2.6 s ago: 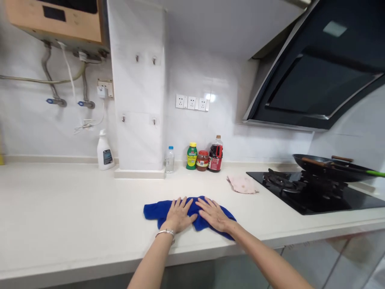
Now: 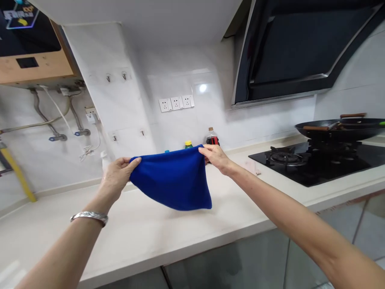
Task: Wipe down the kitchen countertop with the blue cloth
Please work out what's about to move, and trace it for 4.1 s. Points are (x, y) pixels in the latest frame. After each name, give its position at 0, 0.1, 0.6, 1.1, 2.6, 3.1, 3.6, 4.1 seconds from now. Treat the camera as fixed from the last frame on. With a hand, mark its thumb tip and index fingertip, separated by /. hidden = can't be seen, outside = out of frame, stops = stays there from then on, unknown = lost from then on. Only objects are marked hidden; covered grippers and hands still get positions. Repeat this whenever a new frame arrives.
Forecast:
blue cloth: (176, 178) (177, 188) (165, 177) (178, 223) (226, 209) (231, 188) (224, 196) (224, 195)
left hand: (143, 159)/(138, 164) (143, 163)/(138, 168) (131, 158)/(122, 154) (151, 255)/(152, 250) (234, 218)/(230, 202) (235, 192)/(233, 184) (231, 201)/(227, 191) (229, 206)/(224, 194)
right hand: (196, 149)/(202, 155) (196, 155)/(201, 161) (191, 152)/(191, 158) (212, 226)/(222, 235) (236, 216)/(228, 204) (237, 194)/(234, 186) (233, 199)/(231, 190) (237, 202)/(233, 193)

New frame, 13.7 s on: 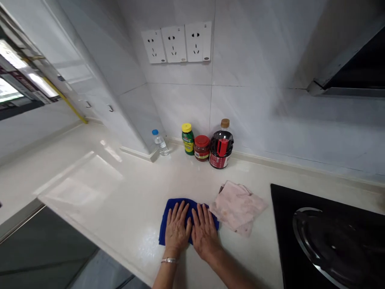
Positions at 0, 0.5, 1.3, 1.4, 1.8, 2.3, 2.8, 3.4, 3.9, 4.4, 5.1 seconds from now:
blue cloth: (188, 220) (178, 201) (178, 169) (179, 167) (179, 164) (162, 196) (148, 244) (222, 281) (235, 257) (240, 214) (242, 206)
pink stained rag: (238, 207) (238, 207) (238, 207) (238, 207) (238, 207) (238, 207) (238, 207) (238, 207) (238, 207) (244, 192) (248, 181)
left hand: (188, 220)/(189, 206) (177, 200)/(180, 189) (177, 169)/(182, 162) (178, 166)/(183, 159) (180, 164)/(184, 157) (163, 196)/(168, 185) (153, 245)/(160, 224) outside/(232, 260) (238, 264)/(243, 238) (243, 217)/(246, 201) (244, 211)/(244, 195)
right hand: (192, 228)/(194, 210) (179, 208)/(183, 194) (178, 175)/(183, 167) (178, 172)/(184, 164) (177, 170)/(184, 162) (161, 204)/(168, 191) (147, 263)/(157, 241) outside/(234, 278) (238, 272)/(247, 253) (242, 224)/(250, 211) (245, 213)/(251, 202)

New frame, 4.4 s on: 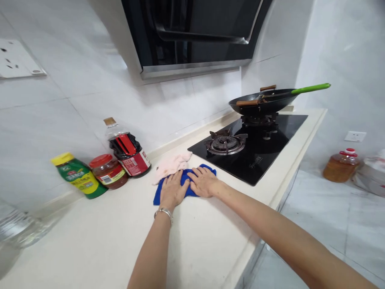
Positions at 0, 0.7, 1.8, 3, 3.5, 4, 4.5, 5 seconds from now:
blue cloth: (185, 183) (182, 178) (124, 285) hidden hidden hidden outside (210, 258)
left hand: (187, 180)/(182, 172) (185, 177)/(178, 172) outside/(119, 266) unknown
right hand: (189, 184)/(189, 174) (186, 177)/(185, 169) (130, 286)/(135, 252) unknown

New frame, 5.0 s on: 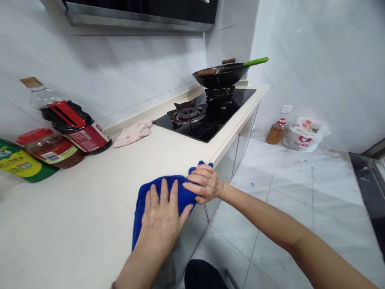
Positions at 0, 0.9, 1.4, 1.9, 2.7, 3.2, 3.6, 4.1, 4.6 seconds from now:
blue cloth: (170, 199) (177, 191) (136, 242) (175, 198) (201, 169) (220, 134) (209, 147) (164, 207) (94, 234)
right hand: (190, 202)/(182, 191) (194, 194)/(188, 175) (158, 243)/(147, 227) (189, 193)/(181, 181) (215, 161)/(227, 147) (235, 126)/(240, 121) (221, 140)/(228, 132) (165, 193)/(173, 173) (82, 227)/(102, 204)

